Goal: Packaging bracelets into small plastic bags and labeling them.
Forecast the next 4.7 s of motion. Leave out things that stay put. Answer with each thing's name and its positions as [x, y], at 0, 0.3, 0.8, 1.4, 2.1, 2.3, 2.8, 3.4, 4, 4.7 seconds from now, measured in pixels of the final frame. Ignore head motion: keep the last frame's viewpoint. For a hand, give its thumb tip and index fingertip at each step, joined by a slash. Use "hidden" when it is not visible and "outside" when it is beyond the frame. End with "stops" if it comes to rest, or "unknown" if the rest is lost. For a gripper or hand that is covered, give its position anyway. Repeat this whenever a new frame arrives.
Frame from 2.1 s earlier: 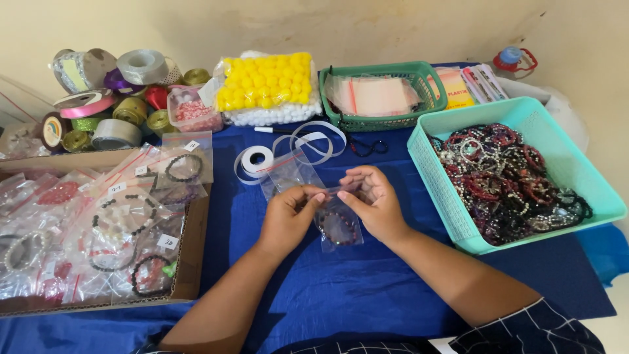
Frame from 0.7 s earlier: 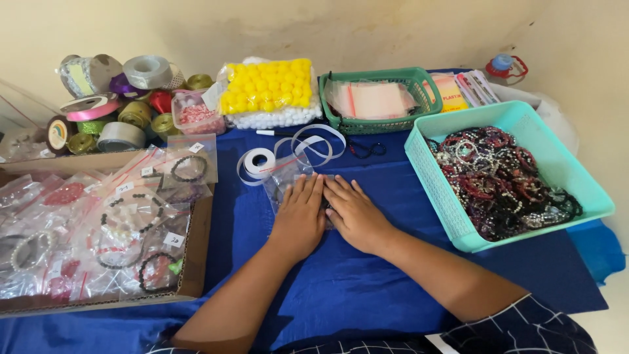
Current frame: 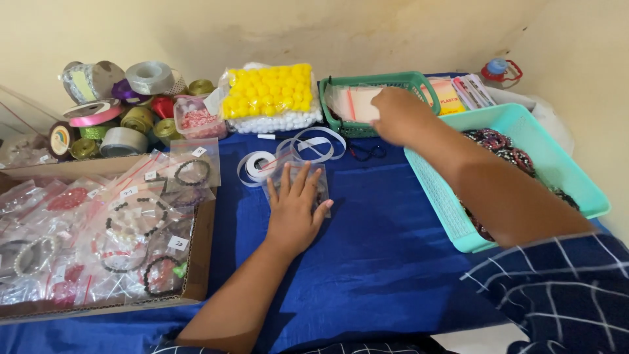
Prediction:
small clear zip bag: hidden hidden hidden [359, 110] [328, 193] [336, 188] [337, 189] [332, 183] [333, 190] [333, 198]
left hand: [330, 203]/[318, 170] [330, 202]/[319, 173] [330, 202]/[319, 174] [330, 201]/[319, 171] [328, 202]/[321, 178] [326, 192]/[325, 189] [331, 193]/[326, 196] [337, 201]/[331, 200] [338, 203]/[329, 202] [329, 199]/[328, 179]
right hand: [371, 127]/[375, 110] [366, 116]/[376, 110] [382, 112]/[380, 113] [357, 119]/[361, 117] [344, 207]/[350, 201] [350, 199]/[356, 194] [350, 201]/[357, 187] [339, 209]/[343, 196] [347, 199]/[345, 193] [355, 202]/[346, 202]

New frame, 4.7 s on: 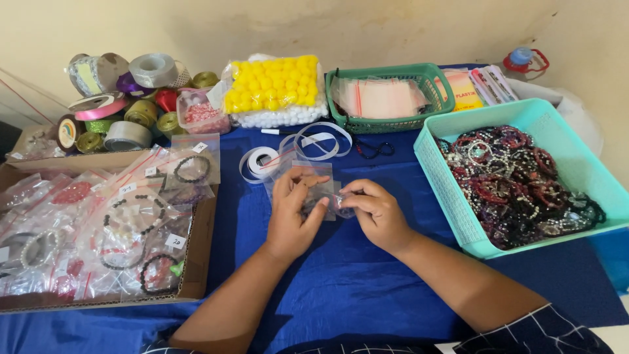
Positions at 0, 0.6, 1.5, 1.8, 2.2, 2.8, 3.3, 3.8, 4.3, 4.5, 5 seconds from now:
red beaded bracelet with lilac charm: hidden hidden hidden hidden hidden [497, 179] [505, 167] [503, 160] [516, 157] [527, 153] [525, 146]
left hand: [325, 201]/[324, 180] [326, 197]/[326, 195] [328, 196]/[325, 196] [327, 195]/[326, 195] [326, 195]/[325, 197] [327, 195]/[326, 196] [328, 195]/[326, 197] [326, 196]/[326, 199] [326, 198]/[326, 197] [326, 198]/[326, 197] [430, 202]/[433, 173]
right hand: [353, 203]/[343, 203] [347, 201]/[346, 194] [453, 165]/[452, 152] [492, 194]/[495, 178] [490, 199]/[494, 191] [496, 164]/[497, 163] [516, 147]/[508, 143] [517, 146]/[506, 143] [544, 133]/[528, 137] [556, 126]/[539, 129] [555, 121]/[541, 123]

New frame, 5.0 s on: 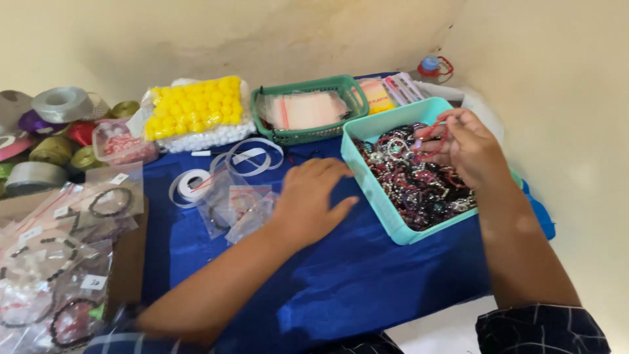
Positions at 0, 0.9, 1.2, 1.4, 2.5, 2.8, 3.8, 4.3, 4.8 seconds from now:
small clear zip bag: [255, 220] [255, 220] [255, 220] [255, 220] [273, 221] [271, 216] [267, 222] [271, 228] [269, 229]
red beaded bracelet with lilac charm: [433, 141] [427, 141] [425, 140] [426, 141] [294, 188] [298, 195] [292, 205] [288, 216] [278, 215]
left hand: [352, 203]/[350, 175] [413, 165]/[400, 156] [413, 151]/[412, 141] [401, 149]/[405, 142] [276, 229]/[256, 196] [273, 232]/[257, 196] [251, 212]/[253, 207] [259, 218]/[262, 211] [262, 222]/[260, 212]
right hand: [453, 116]/[443, 119] [442, 122]/[430, 125] [438, 126]/[427, 128] [441, 125]/[430, 129] [302, 173]/[299, 175] [310, 178]/[307, 180] [299, 193]/[299, 190] [286, 204]/[288, 197] [291, 208]/[283, 203]

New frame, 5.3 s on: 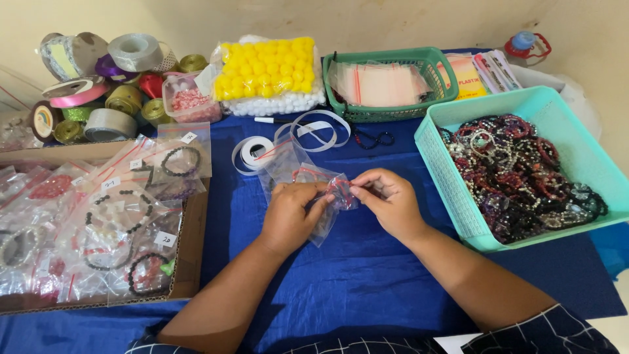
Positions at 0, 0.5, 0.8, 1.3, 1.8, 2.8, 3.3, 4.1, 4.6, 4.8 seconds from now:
small clear zip bag: [328, 206] [328, 212] [326, 210] [340, 204] [343, 208] [346, 229] [345, 232] [339, 214] [346, 191] [346, 199]
red beaded bracelet with lilac charm: [339, 194] [337, 198] [332, 196] [344, 198] [342, 222] [350, 240] [348, 245] [341, 227] [343, 209] [343, 214]
left hand: [332, 199]/[330, 190] [336, 203]/[333, 188] [332, 196]/[331, 184] [347, 227]/[340, 178] [343, 213]/[344, 203] [335, 202]/[331, 198] [337, 206]/[333, 201] [325, 190]/[325, 187] [321, 198]/[324, 178] [330, 207]/[319, 175]
right hand: [355, 191]/[357, 182] [352, 196]/[350, 189] [350, 197]/[345, 193] [364, 184]/[359, 181] [364, 185]/[364, 166] [350, 202]/[354, 170] [348, 204]/[356, 178] [360, 188]/[366, 172] [372, 173]/[371, 161] [364, 180]/[366, 161]

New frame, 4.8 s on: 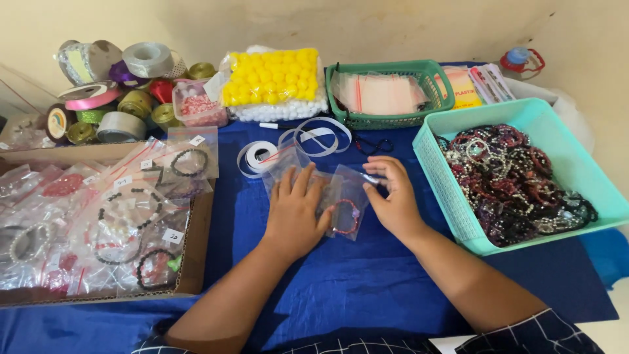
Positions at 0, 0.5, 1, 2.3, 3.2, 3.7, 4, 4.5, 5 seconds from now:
small clear zip bag: [347, 203] [351, 204] [332, 200] hidden hidden hidden hidden hidden hidden
small zip bag with grey beaded bracelet: [287, 172] [287, 172] [293, 183] [291, 195] [283, 194] [290, 198] stops
black marker pen with white cap: [280, 127] [280, 127] [280, 127] [280, 127] [280, 127] [280, 127] [274, 121] [292, 137] [317, 152]
left hand: [331, 210]/[321, 178] [349, 223]/[327, 180] [303, 195]/[294, 159] [325, 209]/[318, 177] [294, 176]/[274, 152] [296, 178]/[270, 153] [294, 177]/[272, 155] [284, 171]/[275, 156] [264, 172]/[265, 155]
right hand: [364, 184]/[366, 166] [365, 177]/[372, 162] [331, 238]/[323, 208] [342, 211]/[343, 188] [310, 158]/[313, 154] [295, 125]/[295, 125] [286, 132]/[292, 124] [286, 145]/[287, 139] [319, 155]/[313, 151]

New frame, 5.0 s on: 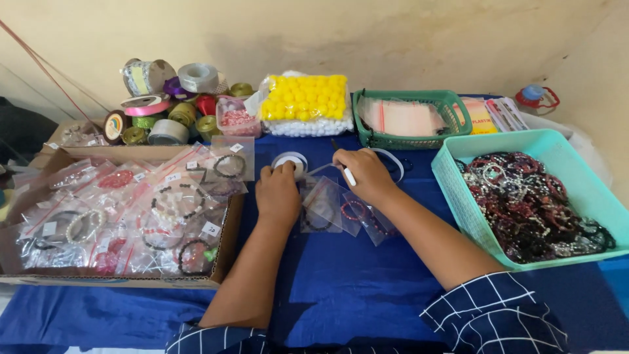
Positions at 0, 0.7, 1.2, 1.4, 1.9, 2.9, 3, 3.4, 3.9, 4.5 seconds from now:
roll of white label stickers: [290, 166] hidden hidden hidden [315, 239] stops
black marker pen with white cap: [343, 164] [392, 196] [400, 233] [402, 230] [396, 244] [432, 237] [453, 254] [430, 245] [426, 245] [446, 255]
left hand: [289, 183]/[292, 167] [325, 223]/[334, 204] [340, 260]/[335, 241] [350, 260]/[346, 246] [366, 257]/[371, 249] [363, 265]/[367, 257] stops
right hand: [343, 169]/[338, 165] [384, 205]/[387, 188] [397, 241]/[393, 229] [396, 237]/[394, 229] [384, 255]/[384, 247] [402, 238]/[396, 227] [407, 245]/[413, 242] [383, 246]/[399, 251] [381, 245]/[400, 252] [398, 253]/[398, 244]

